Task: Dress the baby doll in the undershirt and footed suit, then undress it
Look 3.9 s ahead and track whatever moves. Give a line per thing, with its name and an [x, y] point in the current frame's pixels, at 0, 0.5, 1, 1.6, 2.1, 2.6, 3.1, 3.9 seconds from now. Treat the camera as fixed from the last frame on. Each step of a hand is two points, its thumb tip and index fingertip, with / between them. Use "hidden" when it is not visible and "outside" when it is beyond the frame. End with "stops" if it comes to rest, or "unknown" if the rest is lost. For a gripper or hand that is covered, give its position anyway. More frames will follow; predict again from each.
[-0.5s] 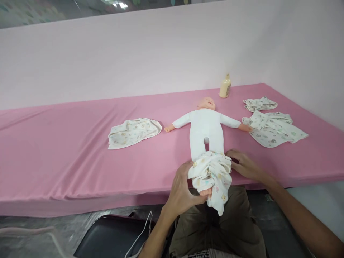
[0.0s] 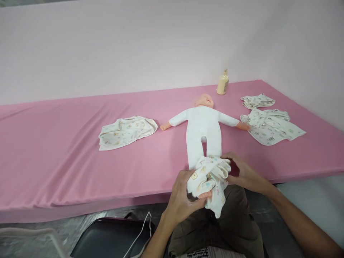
baby pants with colorful print: [211, 181] [212, 187] [214, 192] [212, 196] [221, 232] [224, 158] [252, 49] [296, 32]
left hand: [203, 193]/[195, 170] [204, 193]/[195, 174] [206, 199]/[197, 193] [204, 202]/[193, 186] outside/[188, 216] [172, 55]/[165, 43] unknown
right hand: [223, 176]/[221, 161] [224, 187]/[221, 180] [217, 200]/[221, 180] [218, 199]/[216, 187] [255, 234]/[237, 208] [315, 98]/[254, 84] unknown

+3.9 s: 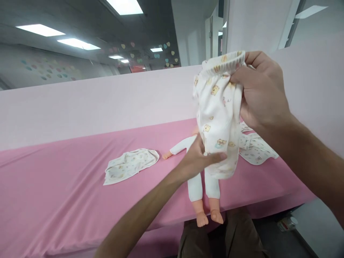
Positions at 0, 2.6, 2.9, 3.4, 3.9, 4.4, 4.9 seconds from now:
baby pants with colorful print: [219, 113] [112, 201] stops
white long-sleeved baby shirt with gray-green print: [257, 148] [279, 127] [238, 124] [181, 147] [172, 156] [202, 164] [198, 163]
left hand: [229, 154]/[224, 137] [165, 179]/[160, 169] [229, 166]/[215, 138] [158, 134]/[161, 125] [150, 133]/[152, 126] [166, 151]/[160, 139] [191, 151]/[188, 149]
right hand: [229, 77]/[236, 66] [290, 113]/[288, 113] [245, 99]/[247, 100] [203, 148]/[205, 127] [204, 165]/[197, 159] [205, 143]/[208, 148] [199, 141]/[200, 146]

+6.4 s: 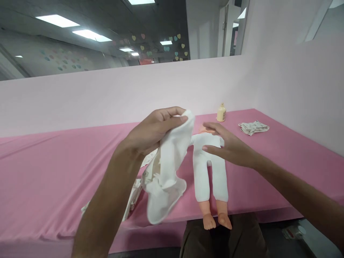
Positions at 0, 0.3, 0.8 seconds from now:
white long-sleeved baby shirt with gray-green print: [168, 166] [188, 171] [174, 181]
left hand: [185, 116]/[182, 123] [190, 133]/[194, 133] [193, 140]/[191, 136]
right hand: [207, 150]/[206, 132] [193, 147]/[193, 142] [189, 168]/[189, 161]

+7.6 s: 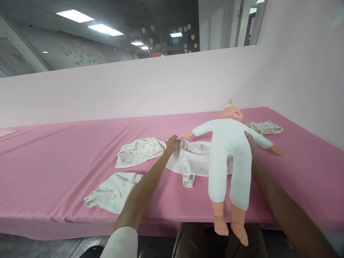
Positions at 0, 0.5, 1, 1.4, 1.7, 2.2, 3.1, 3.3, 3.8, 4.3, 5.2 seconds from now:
baby doll with white cloth body: hidden [223, 148] [222, 150] [221, 154] [220, 155] [220, 157] [223, 156] [222, 157] [223, 157] [222, 157] [221, 159]
white long-sleeved baby shirt with gray-green print: [193, 159] [187, 163] [187, 163] [187, 163] [187, 163] [187, 163] [189, 165] [190, 165] [185, 159] [189, 157] [195, 148]
left hand: [177, 141]/[178, 139] [202, 135]/[209, 140] [208, 135]/[206, 136] [206, 142]/[203, 142] [203, 145]/[201, 143] [192, 142]/[191, 141] unknown

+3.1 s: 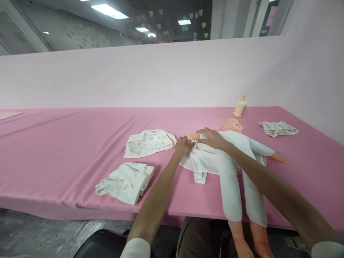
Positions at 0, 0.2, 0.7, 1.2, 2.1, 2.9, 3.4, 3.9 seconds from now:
baby doll with white cloth body: [236, 154] [236, 154] [236, 154] [235, 155] [237, 157] [230, 151] [228, 153] [226, 153]
white long-sleeved baby shirt with gray-green print: [201, 160] [201, 160] [200, 154] [205, 152] [210, 143] [255, 156] [270, 153] hidden
right hand: [197, 141]/[195, 134] [197, 140]/[196, 133] [198, 140]/[196, 135] [212, 130]/[209, 131] [277, 147]/[277, 147] [254, 150]/[253, 143] [278, 137]/[276, 140] unknown

